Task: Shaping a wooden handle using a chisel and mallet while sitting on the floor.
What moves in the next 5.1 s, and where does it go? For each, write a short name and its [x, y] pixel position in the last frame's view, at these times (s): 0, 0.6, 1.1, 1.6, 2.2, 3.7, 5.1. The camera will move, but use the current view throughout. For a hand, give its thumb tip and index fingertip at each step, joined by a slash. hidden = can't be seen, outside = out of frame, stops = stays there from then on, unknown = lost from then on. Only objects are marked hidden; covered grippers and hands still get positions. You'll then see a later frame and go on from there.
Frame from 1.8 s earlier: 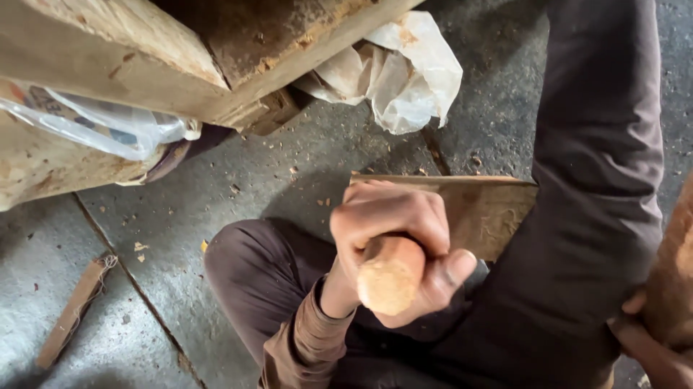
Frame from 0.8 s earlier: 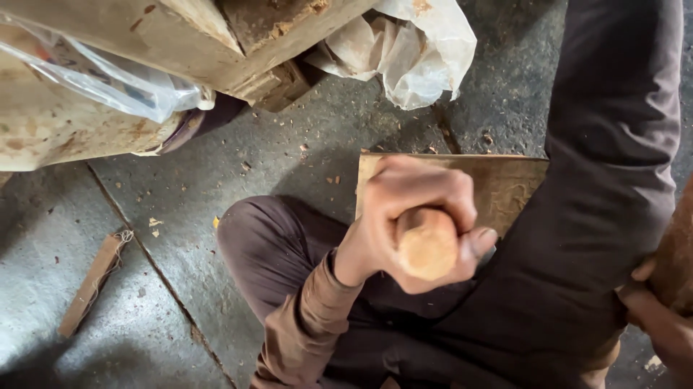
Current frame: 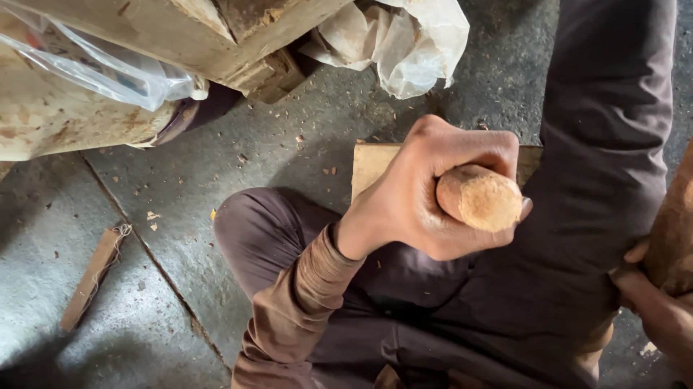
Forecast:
chisel with round wooden handle: [471, 194] [514, 176] [522, 179] [492, 155] [504, 159] [492, 148] [496, 175]
wooden block mallet: [674, 227] [681, 262] [687, 212] outside [661, 163] [635, 167] outside
left hand: [524, 226]/[482, 204] [542, 216]/[545, 172] [539, 217]/[555, 169] [531, 195]/[518, 173] [535, 192]/[526, 165] [536, 182]/[529, 158] [528, 207]/[514, 178]
right hand: [621, 271]/[631, 266] [640, 258]/[650, 253] unknown

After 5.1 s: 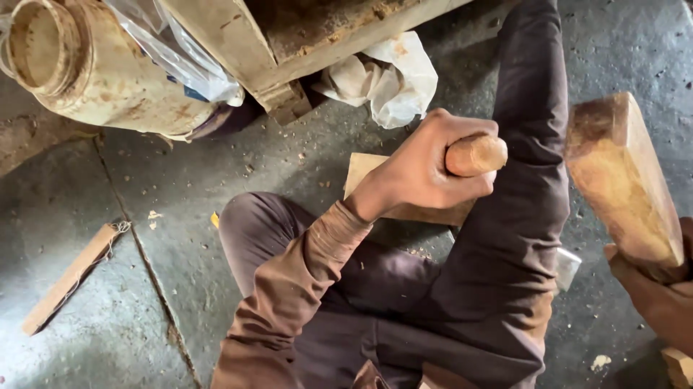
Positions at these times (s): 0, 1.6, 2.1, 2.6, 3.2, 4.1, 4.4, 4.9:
chisel with round wooden handle: [468, 158] [475, 155] [475, 158] [353, 135] [366, 165] [417, 155] [415, 161] [434, 167]
wooden block mallet: [626, 186] hidden hidden hidden [582, 177] [576, 181] [583, 177] [586, 177]
flat wooden plank workpiece: [422, 212] [422, 212] [422, 212] [422, 212] [423, 192] [424, 204] stops
left hand: [490, 180]/[480, 160] [495, 180]/[495, 154] [501, 174]/[500, 145] [397, 139]/[381, 146] [391, 169]/[381, 148] [468, 155]/[439, 165] [462, 161]/[438, 171] [471, 173]/[446, 168]

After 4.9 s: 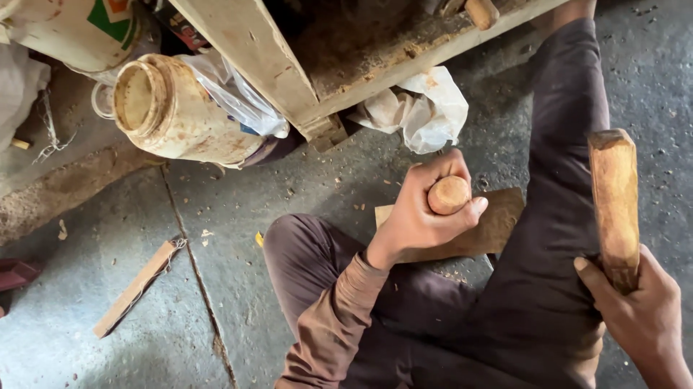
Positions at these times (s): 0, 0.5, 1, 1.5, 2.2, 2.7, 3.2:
chisel with round wooden handle: [447, 197] [397, 208] [346, 239] [351, 222] [325, 236] hidden hidden
wooden block mallet: [615, 207] [615, 211] [582, 209] [561, 202] [497, 210] [470, 240] [447, 242]
left hand: [481, 203]/[459, 198] [448, 206]/[429, 216] [379, 225]/[364, 235] [379, 213]/[366, 228] [353, 219]/[345, 230] [386, 232]/[373, 207] [388, 227]/[371, 207]
right hand: [581, 265]/[603, 270] [579, 268]/[601, 273] [566, 265]/[598, 275] [546, 263]/[571, 260] [533, 279]/[548, 253] [540, 288]/[539, 234] [516, 281]/[508, 223]

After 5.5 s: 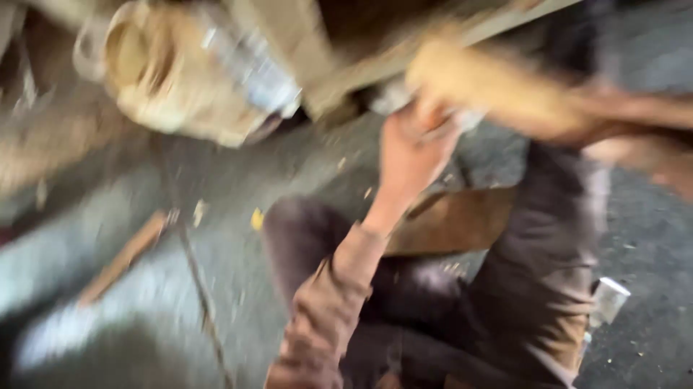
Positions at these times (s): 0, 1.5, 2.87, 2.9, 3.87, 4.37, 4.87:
chisel with round wooden handle: [429, 121] [415, 132] [408, 132] [408, 128] [406, 141] [424, 151] [447, 152]
wooden block mallet: [514, 95] [531, 68] [491, 76] [480, 62] [562, 115] [597, 137] [579, 102]
left hand: [450, 120]/[445, 123] [443, 114]/[432, 129] [432, 109]/[422, 121] [431, 109]/[421, 121] [452, 137]/[440, 138] [458, 147]/[452, 143] [476, 148]/[466, 144]
right hand: [596, 158]/[567, 109] [597, 117]/[580, 83] [546, 103]/[530, 64] [548, 98]/[533, 61] unknown

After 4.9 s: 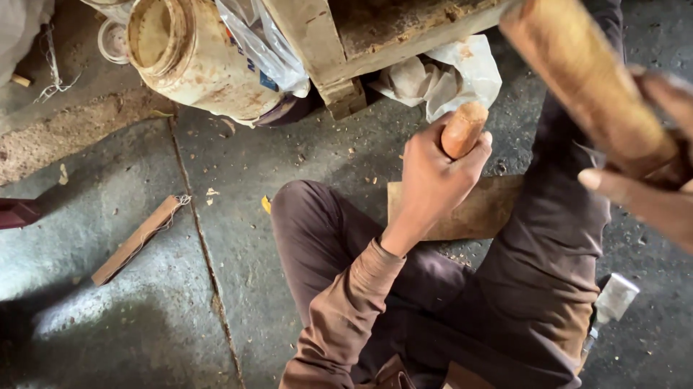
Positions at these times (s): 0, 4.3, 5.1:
chisel with round wooden handle: [457, 138] [431, 120] [413, 172]
wooden block mallet: [593, 92] hidden [587, 129]
left hand: [486, 134]/[476, 131] [449, 111]/[442, 113] [452, 157]/[433, 173]

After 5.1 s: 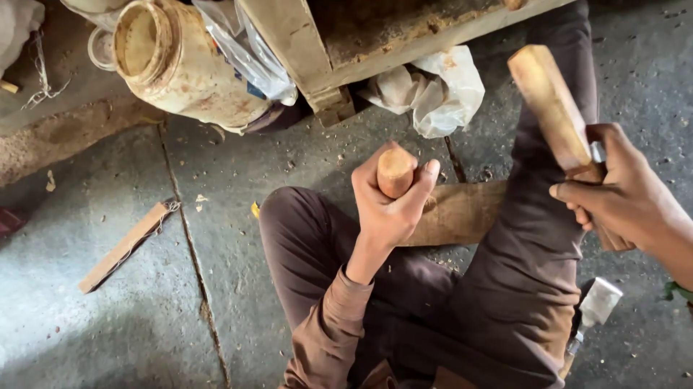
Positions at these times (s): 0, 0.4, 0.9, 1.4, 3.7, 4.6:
chisel with round wooden handle: [396, 177] [395, 162] [398, 139] [409, 130] [421, 112] [404, 320]
wooden block mallet: [565, 135] [568, 134] [558, 130] [508, 97] [498, 60] [511, 260]
left hand: [433, 163]/[415, 178] [428, 149]/[411, 166] [426, 124]/[417, 136] [430, 121]/[421, 121] [443, 98]/[431, 106] [440, 335]/[420, 339]
right hand: [557, 192]/[576, 143] [561, 184]/[579, 138] [556, 187]/[574, 139] [581, 144]/[561, 105] [614, 83]/[606, 60] [545, 311]/[566, 275]

